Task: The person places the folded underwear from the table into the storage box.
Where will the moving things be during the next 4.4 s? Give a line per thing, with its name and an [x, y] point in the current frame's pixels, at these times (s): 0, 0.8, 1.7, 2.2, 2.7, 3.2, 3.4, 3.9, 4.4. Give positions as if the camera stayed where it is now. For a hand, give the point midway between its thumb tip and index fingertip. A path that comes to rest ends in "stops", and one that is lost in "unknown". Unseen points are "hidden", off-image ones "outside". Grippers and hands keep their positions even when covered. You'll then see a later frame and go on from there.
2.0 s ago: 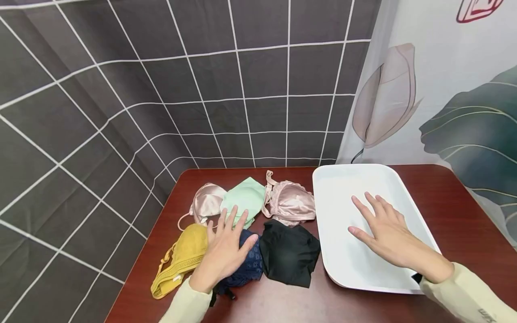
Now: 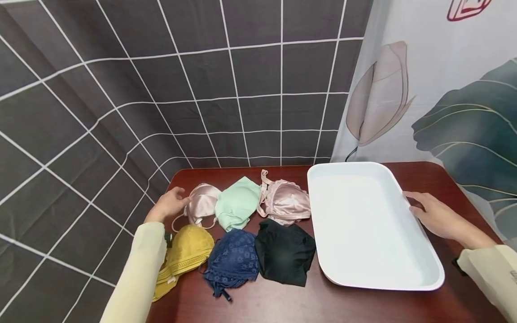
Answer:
pale pink satin bra with thin straps: [203, 202] [203, 202] [205, 201] [204, 198] [198, 186] [199, 161] [205, 152] [239, 142] [282, 127]
left hand: [188, 194] [195, 198] [199, 199] [196, 192] [189, 178] [188, 154] [192, 145] [226, 136] [268, 126]

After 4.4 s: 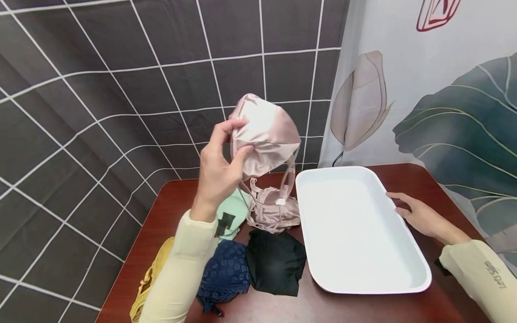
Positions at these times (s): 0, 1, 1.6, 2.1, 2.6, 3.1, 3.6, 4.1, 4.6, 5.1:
pale pink satin bra with thin straps: [264, 135] [366, 188] [343, 223] [338, 246] [352, 259] [348, 256] stops
left hand: [251, 134] [356, 190] [343, 219] [336, 236] [348, 248] [323, 223] [307, 217] [276, 209] [244, 201] [224, 202]

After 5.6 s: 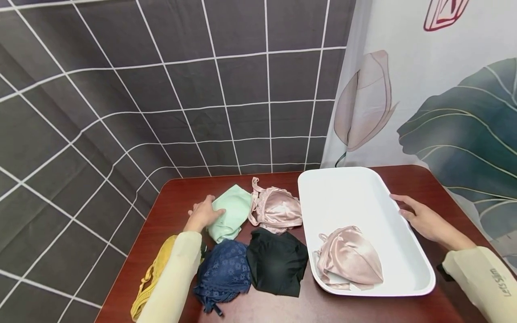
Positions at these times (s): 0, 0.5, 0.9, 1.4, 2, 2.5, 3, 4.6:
mint green bra: [230, 213] [230, 213] [230, 213] [229, 211] [230, 195] [242, 189] [263, 189] [364, 232]
left hand: [221, 204] [222, 207] [221, 207] [220, 198] [217, 185] [226, 179] [246, 180] [350, 217]

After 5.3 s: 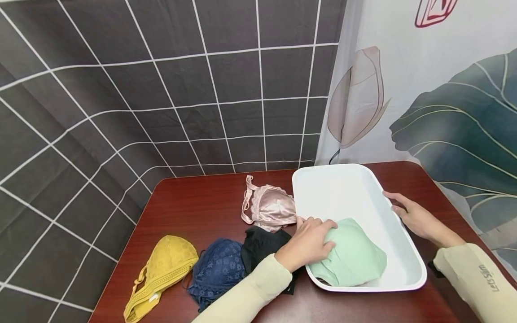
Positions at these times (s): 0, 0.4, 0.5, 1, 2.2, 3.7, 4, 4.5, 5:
left hand: [340, 236] [340, 241] [340, 240] [321, 225] [277, 205] [269, 201] [271, 200] [274, 198] [276, 198]

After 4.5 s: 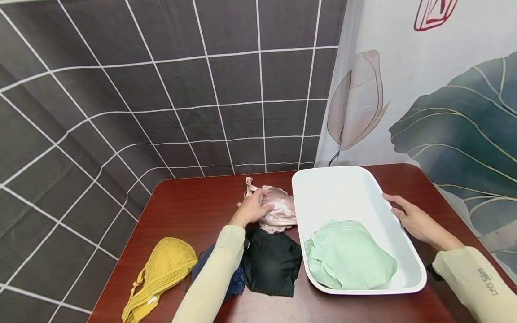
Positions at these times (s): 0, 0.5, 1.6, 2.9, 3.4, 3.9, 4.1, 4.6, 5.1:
pink satin bra with lace trim: [274, 208] [275, 207] [273, 200] [293, 184] [335, 195] [373, 222] [363, 229] [349, 248] [354, 253]
left hand: [274, 200] [276, 200] [277, 195] [294, 181] [336, 195] [374, 223] [369, 229] [348, 239] [345, 249]

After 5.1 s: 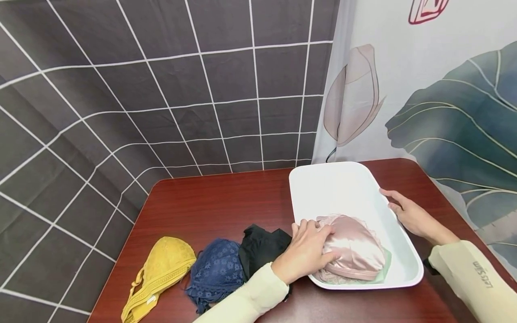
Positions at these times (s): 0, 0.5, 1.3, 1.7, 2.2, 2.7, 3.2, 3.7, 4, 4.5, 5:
mustard yellow bra: [164, 269] [164, 269] [164, 269] [164, 269] [164, 269] [164, 269] [164, 269] [162, 271] [163, 272] [161, 263] [161, 248]
left hand: [342, 245] [340, 242] [285, 230] [261, 226] [222, 231] [172, 243] [158, 256] [162, 257] [163, 255] [162, 249] [161, 241]

